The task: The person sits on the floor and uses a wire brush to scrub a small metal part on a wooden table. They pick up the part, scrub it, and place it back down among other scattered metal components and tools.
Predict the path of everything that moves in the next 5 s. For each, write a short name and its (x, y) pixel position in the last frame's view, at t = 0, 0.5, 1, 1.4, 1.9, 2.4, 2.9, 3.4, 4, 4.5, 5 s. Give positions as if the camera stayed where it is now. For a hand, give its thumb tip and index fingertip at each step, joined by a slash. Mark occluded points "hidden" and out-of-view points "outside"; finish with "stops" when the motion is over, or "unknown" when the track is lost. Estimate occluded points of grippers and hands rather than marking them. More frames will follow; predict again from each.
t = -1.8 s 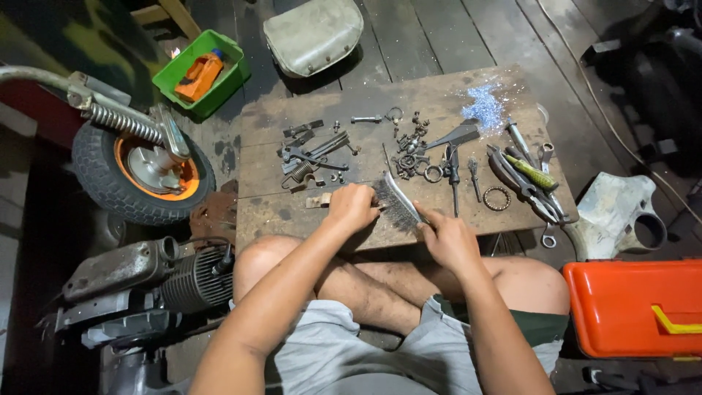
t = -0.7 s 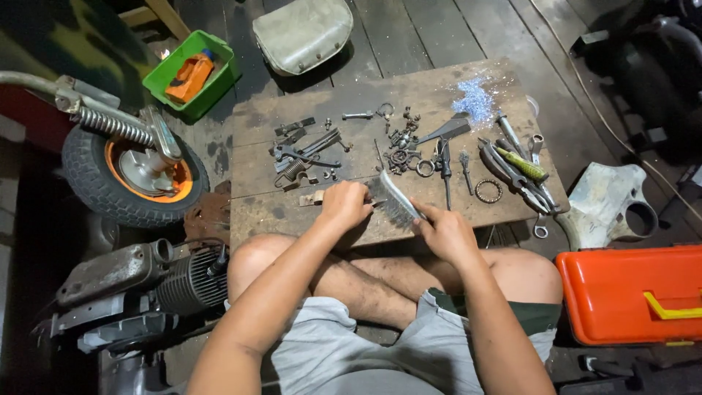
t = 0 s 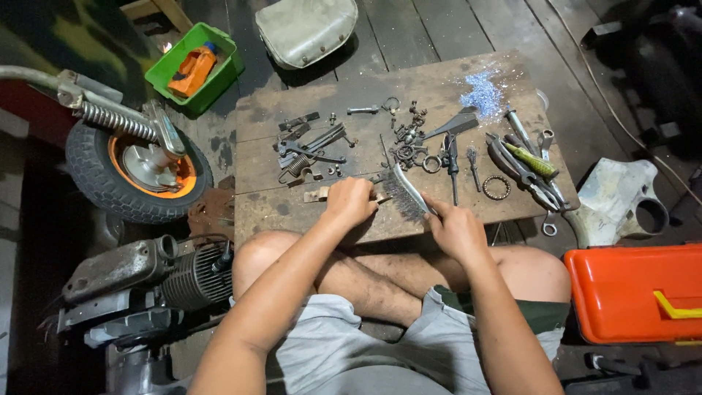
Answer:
wire brush: (408, 195) (407, 196) (406, 196) (402, 199) (421, 175) (421, 175) (403, 190) (396, 200) (394, 202) (389, 198) (393, 195)
small flat metal strip: (381, 197) (380, 199) (380, 197) (377, 200) (384, 196) (390, 193) (375, 180) (367, 190) (365, 199) stops
left hand: (373, 205)/(370, 200) (372, 204)/(370, 202) (374, 203)/(371, 201) (373, 205)/(370, 202) (376, 203)/(370, 197) (387, 199)/(381, 193) (375, 198)/(367, 193) (367, 197)/(365, 196) (362, 201)/(354, 198) stops
right hand: (429, 220)/(425, 200) (427, 220)/(423, 202) (425, 222)/(421, 203) (423, 224)/(419, 205) (436, 197)/(433, 183) (436, 197)/(432, 183) (422, 217)/(415, 191) (420, 221)/(411, 201) (416, 226)/(405, 207) (415, 224)/(406, 206) (417, 220)/(407, 200)

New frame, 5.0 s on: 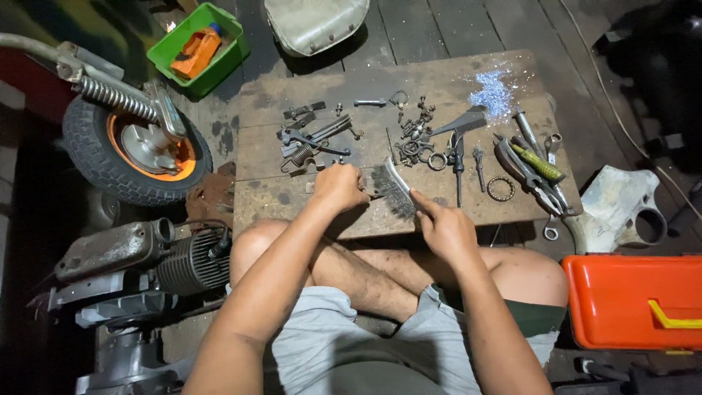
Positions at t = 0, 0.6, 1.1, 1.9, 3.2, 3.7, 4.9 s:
left hand: (365, 198)/(358, 194) (367, 200)/(359, 195) (368, 198)/(358, 194) (365, 198)/(359, 194) (372, 186)/(363, 193) (360, 184)/(353, 189) (362, 187)/(351, 192)

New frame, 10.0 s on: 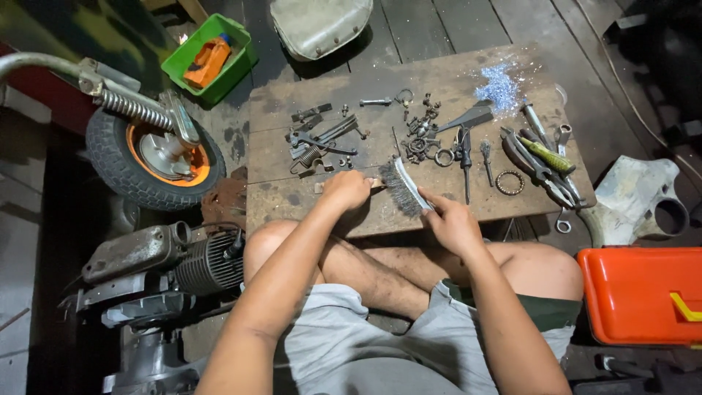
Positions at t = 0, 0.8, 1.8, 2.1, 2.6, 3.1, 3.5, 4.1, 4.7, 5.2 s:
wire brush: (407, 189) (408, 187) (403, 188) (407, 189) (400, 190) (405, 185) (405, 187) (404, 191) (402, 205) (397, 192)
right hand: (426, 213)/(419, 192) (427, 211)/(420, 191) (425, 212)/(419, 191) (427, 212)/(420, 192) (420, 213)/(412, 193) (423, 210)/(415, 190) (425, 209)/(416, 189) (428, 222)/(418, 198) (417, 245)/(416, 214) (413, 235)/(411, 206)

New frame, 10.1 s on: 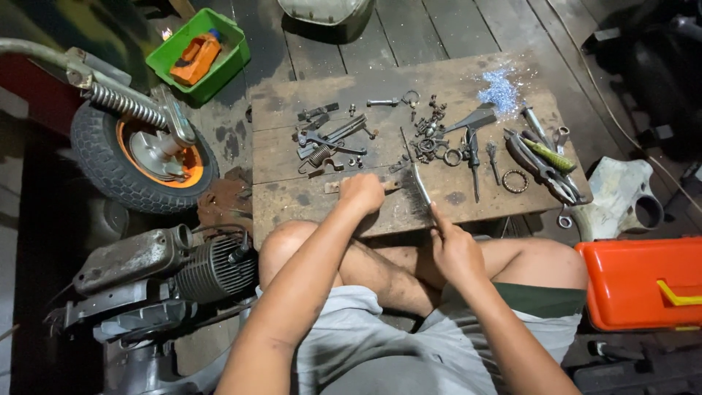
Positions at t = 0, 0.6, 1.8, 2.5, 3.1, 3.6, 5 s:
small flat metal strip: (389, 185) (391, 186) (401, 196) (403, 188) stops
left hand: (385, 191)/(373, 197) (386, 190)/(376, 195) (397, 206)/(393, 215) (403, 196)/(392, 191) (399, 201)/(398, 195) stops
right hand: (434, 235)/(431, 206) (433, 233)/(431, 206) (445, 237)/(443, 213) (446, 235)/(445, 208) (441, 236)/(440, 209) (436, 234)/(435, 203) (437, 228)/(435, 199)

